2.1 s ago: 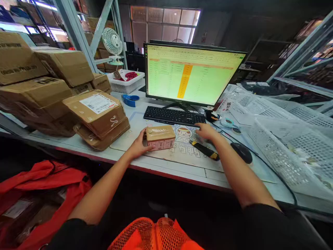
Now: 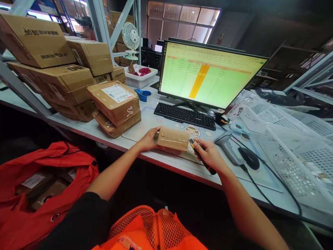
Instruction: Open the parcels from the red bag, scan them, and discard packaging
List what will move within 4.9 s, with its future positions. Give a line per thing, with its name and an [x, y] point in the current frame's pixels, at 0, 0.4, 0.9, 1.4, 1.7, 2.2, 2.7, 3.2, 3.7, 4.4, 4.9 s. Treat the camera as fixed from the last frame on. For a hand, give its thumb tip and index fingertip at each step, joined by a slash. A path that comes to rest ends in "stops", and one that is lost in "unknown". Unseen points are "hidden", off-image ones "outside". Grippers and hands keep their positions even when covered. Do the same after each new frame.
small cardboard parcel with pink label: [173, 141] [169, 129] [166, 132] [169, 130] [174, 136] [173, 141] [172, 141] [174, 142] [176, 141] [171, 143] [170, 144]
black and yellow utility knife: [202, 157] [206, 162] [190, 145] [189, 159] [206, 141] [199, 143] [211, 153] hidden hidden [225, 163] [225, 163]
left hand: [164, 149]/[163, 128] [163, 139]/[160, 118] [164, 139]/[173, 121] [169, 137]/[170, 118] [170, 144]/[167, 120] [169, 149]/[165, 126] [169, 149]/[167, 131] [174, 142]/[174, 138] [174, 141]/[173, 139] [172, 140]/[175, 137] [171, 141]/[174, 136]
right hand: [192, 143]/[189, 142] [197, 147]/[192, 145] [183, 137]/[179, 126] [182, 150]/[176, 140] [198, 139]/[189, 130] [193, 143]/[181, 137] [200, 147]/[198, 141] [176, 135]/[173, 131] [176, 123]/[180, 129] [170, 125]/[177, 130] [176, 123]/[178, 130]

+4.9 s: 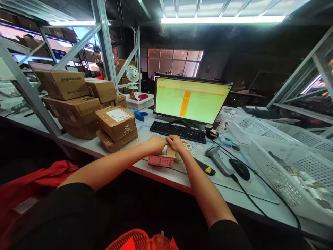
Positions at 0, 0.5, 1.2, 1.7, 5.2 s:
left hand: [162, 152]/[165, 148] [154, 150]/[157, 145] [154, 156]/[156, 152] [155, 151]/[157, 152] [155, 162]/[155, 148]
right hand: [166, 137]/[169, 143] [169, 137]/[167, 141] [165, 140]/[169, 146] [173, 151]/[176, 155] [247, 171]/[250, 167]

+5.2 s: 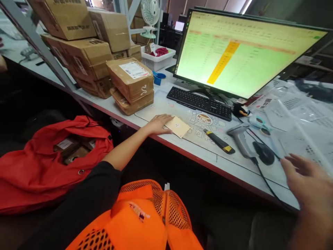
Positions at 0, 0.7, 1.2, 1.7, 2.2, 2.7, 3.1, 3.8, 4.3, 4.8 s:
gray barcode scanner: [242, 141] [244, 137] [227, 123] [233, 134] [237, 140] stops
flat beige packet with white sticker: [177, 126] [183, 129] [195, 127] [192, 129] [189, 131] stops
left hand: [172, 132]/[174, 118] [180, 132]/[179, 119] [188, 133]/[195, 115] [189, 133]/[191, 116] [188, 113]/[185, 106] [186, 103]/[183, 96] stops
right hand: [284, 161]/[288, 157] [237, 138]/[243, 140] [227, 131]/[224, 134] unknown

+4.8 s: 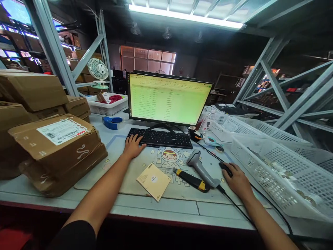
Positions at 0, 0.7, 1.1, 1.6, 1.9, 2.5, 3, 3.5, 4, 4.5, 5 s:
black computer mouse: [226, 169] [227, 169] [226, 170] [223, 171] [223, 171] [223, 170] [216, 171] [210, 169] [218, 169] [221, 173] [221, 173]
right hand: [223, 169]/[222, 163] [224, 169]/[222, 163] [223, 170]/[221, 164] [221, 171]/[220, 165] [221, 170]/[220, 164] [221, 170]/[219, 164] [218, 169]/[220, 162] [215, 169]/[218, 162] [219, 170]/[220, 163] [221, 172]/[220, 164] [220, 172]/[219, 165]

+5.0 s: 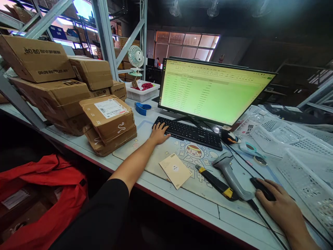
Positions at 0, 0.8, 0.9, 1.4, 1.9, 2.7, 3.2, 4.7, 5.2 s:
black computer mouse: [263, 189] [263, 187] [263, 187] [263, 186] [263, 187] [263, 188] [265, 187] [276, 201] [271, 193]
right hand: [257, 187]/[256, 179] [256, 185]/[257, 177] [257, 184]/[257, 177] [257, 184]/[257, 177] [258, 185]/[257, 177] [258, 185]/[256, 176] [266, 183]/[265, 175] unknown

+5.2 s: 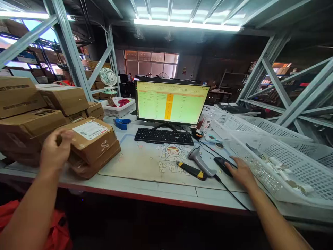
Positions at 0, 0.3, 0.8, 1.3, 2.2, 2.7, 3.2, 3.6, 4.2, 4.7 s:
black and yellow utility knife: [191, 170] [191, 170] [191, 170] [191, 170] [191, 170] [191, 170] [191, 170] [187, 167] [182, 150] [187, 160]
gray barcode scanner: [201, 162] [201, 162] [201, 162] [196, 158] [194, 154] [193, 155] [193, 155] [193, 155] hidden hidden
brown cardboard parcel with white shipping label: [89, 139] [85, 144] [127, 158] [142, 152] [153, 153] [153, 154] [152, 156] [148, 156] [151, 158] [151, 159]
left hand: [76, 134]/[69, 131] [84, 137]/[73, 131] [123, 162]/[112, 145] [137, 163]/[120, 145] [147, 170]/[129, 147] unknown
right hand: [227, 162]/[228, 158] [220, 164]/[222, 158] [218, 166]/[217, 159] [195, 162]/[198, 156] [194, 159]/[199, 157] [184, 146]/[185, 147] [176, 143]/[178, 145] [186, 172]/[183, 164] [171, 141]/[168, 144] [174, 148]/[172, 151]

